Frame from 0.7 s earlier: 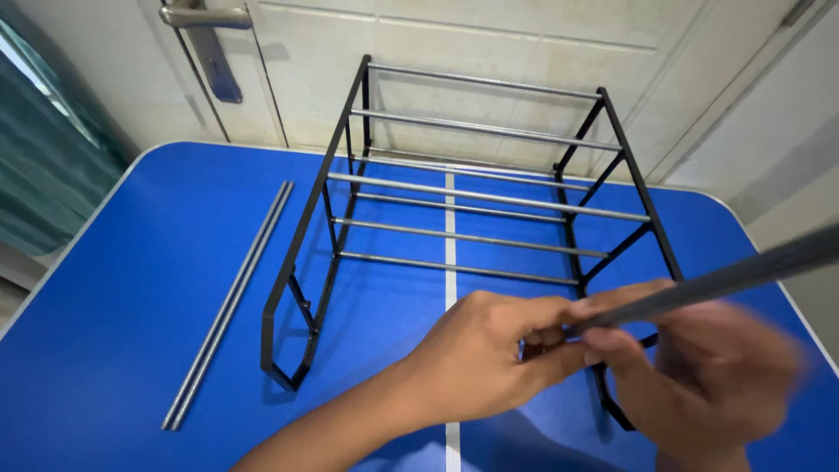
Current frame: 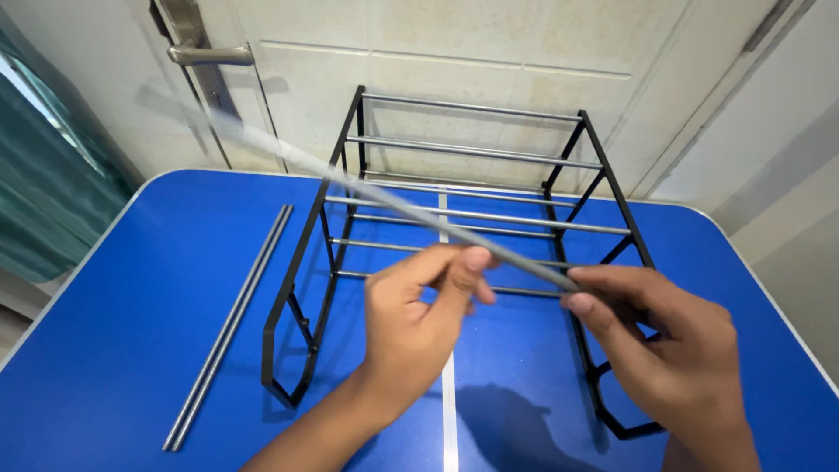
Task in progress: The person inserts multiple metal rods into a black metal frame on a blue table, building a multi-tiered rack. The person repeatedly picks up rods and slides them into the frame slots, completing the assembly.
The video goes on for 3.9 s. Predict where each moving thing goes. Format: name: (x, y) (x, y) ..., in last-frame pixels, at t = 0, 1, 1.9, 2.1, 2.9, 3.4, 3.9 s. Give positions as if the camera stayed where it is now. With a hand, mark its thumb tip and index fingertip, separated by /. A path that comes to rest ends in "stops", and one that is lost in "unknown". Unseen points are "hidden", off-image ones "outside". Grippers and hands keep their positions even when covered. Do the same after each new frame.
silver metal rod: (391, 202) (471, 234) (611, 285) (560, 335) (152, 283) (198, 277) (232, 284)
left hand: (487, 258)/(498, 251) (420, 232)/(442, 212) (470, 277)/(479, 252) (419, 309)/(429, 284) (149, 289)/(133, 297) (198, 280)/(185, 284) (240, 289)/(216, 288)
right hand: (580, 304)/(586, 275) (596, 303)/(625, 257) (587, 284)/(595, 265) (556, 321)/(563, 300) (643, 311)/(647, 275) (633, 303)/(630, 266) (624, 297)/(621, 259)

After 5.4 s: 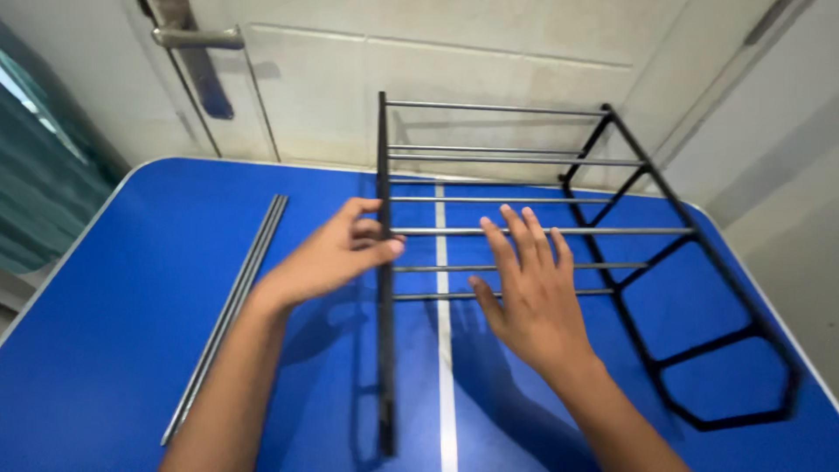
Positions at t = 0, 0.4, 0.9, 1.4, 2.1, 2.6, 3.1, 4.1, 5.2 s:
black rack frame with silver bars: (531, 256) (489, 255) (487, 254) (496, 257) (505, 259) (509, 271) (514, 261) stops
silver metal rod: (541, 231) (518, 236) (518, 237) (514, 236) (512, 239) (513, 230) (494, 215) (402, 235) (448, 222)
left hand: (392, 247)/(383, 206) (406, 270)/(388, 205) (404, 273)/(390, 212) (404, 273)/(385, 210) (414, 265)/(415, 244) (387, 228)/(388, 227) (338, 185)/(348, 204) (355, 186)/(384, 213) (406, 235)/(406, 206)
right hand: (475, 280)/(487, 225) (425, 262)/(424, 233) (404, 259)/(413, 249) (400, 269)/(395, 229) (684, 269)/(696, 234) (695, 270)/(682, 246) (644, 230)/(654, 197) (557, 273)/(515, 277) (503, 238)/(512, 223)

